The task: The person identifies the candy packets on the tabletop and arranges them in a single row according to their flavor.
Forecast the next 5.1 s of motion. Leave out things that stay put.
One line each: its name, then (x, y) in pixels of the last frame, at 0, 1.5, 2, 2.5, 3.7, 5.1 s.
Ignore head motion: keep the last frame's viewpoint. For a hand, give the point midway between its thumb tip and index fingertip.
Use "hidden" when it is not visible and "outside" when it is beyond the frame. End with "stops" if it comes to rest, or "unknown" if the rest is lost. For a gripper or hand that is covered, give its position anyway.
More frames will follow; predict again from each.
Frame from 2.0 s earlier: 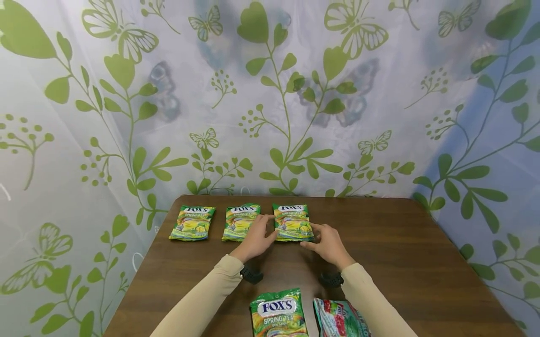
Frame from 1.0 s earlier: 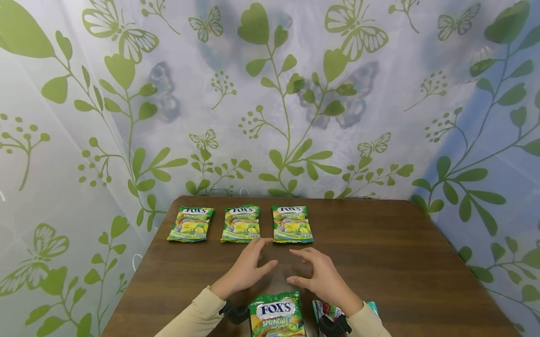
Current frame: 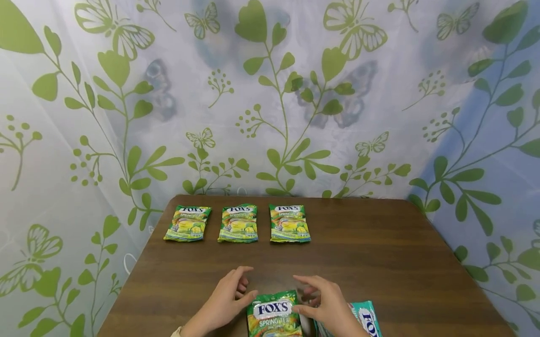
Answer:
green Fox's Spring Tea candy packet: (274, 317) (274, 320) (275, 321) (276, 321) (279, 319) (306, 278)
left hand: (260, 283) (265, 319) (266, 322) (267, 323) (270, 318) (297, 269)
right hand: (297, 295) (289, 321) (290, 321) unknown

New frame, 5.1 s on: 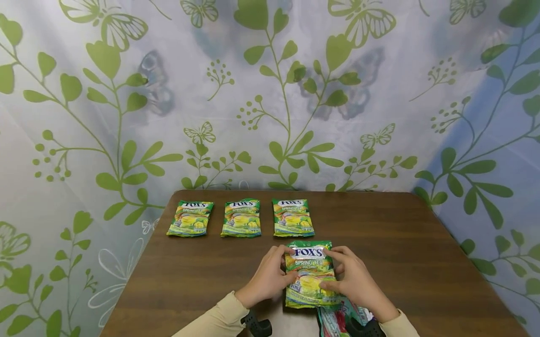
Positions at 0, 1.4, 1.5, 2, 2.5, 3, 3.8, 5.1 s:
green Fox's Spring Tea candy packet: (310, 274) (333, 235) (333, 233) (337, 224) stops
left hand: (301, 266) (325, 228) (326, 226) (332, 217) (330, 215) (328, 215) (328, 218) (332, 240)
right hand: (325, 269) (346, 232) (347, 230) (351, 221) (355, 219) (352, 217) (352, 219) (359, 243)

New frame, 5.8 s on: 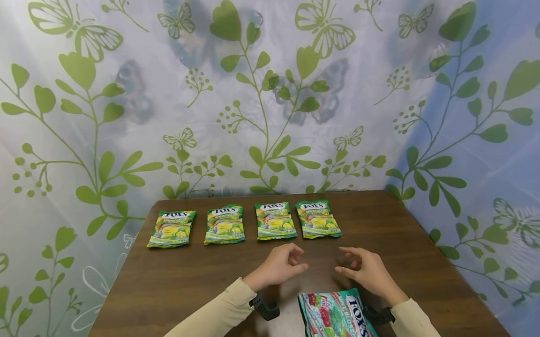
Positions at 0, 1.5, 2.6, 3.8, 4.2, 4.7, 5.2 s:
teal Fox's candy packet: (336, 315) (335, 315) (334, 317) (336, 315) (338, 313) (345, 308) (356, 287)
left hand: (309, 263) (305, 313) (310, 319) (314, 315) (317, 313) (323, 304) (333, 286)
right hand: (342, 260) (363, 298) (360, 309) (360, 310) (360, 307) (364, 293) (368, 267)

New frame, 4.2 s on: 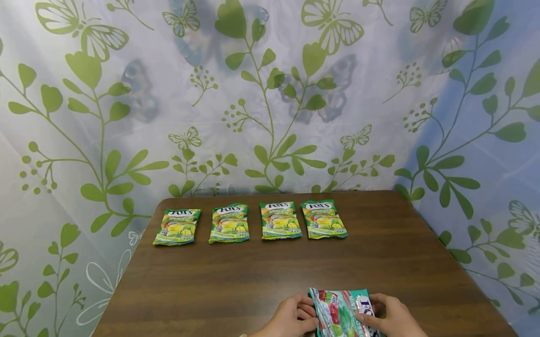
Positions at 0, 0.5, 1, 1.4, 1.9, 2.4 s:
teal Fox's candy packet: (343, 315) (350, 310) (362, 289) (368, 266) (371, 250) hidden
left hand: (321, 315) (327, 306) (338, 288) (349, 270) (361, 260) unknown
right hand: (366, 310) (370, 296) (374, 270) (378, 250) (381, 234) unknown

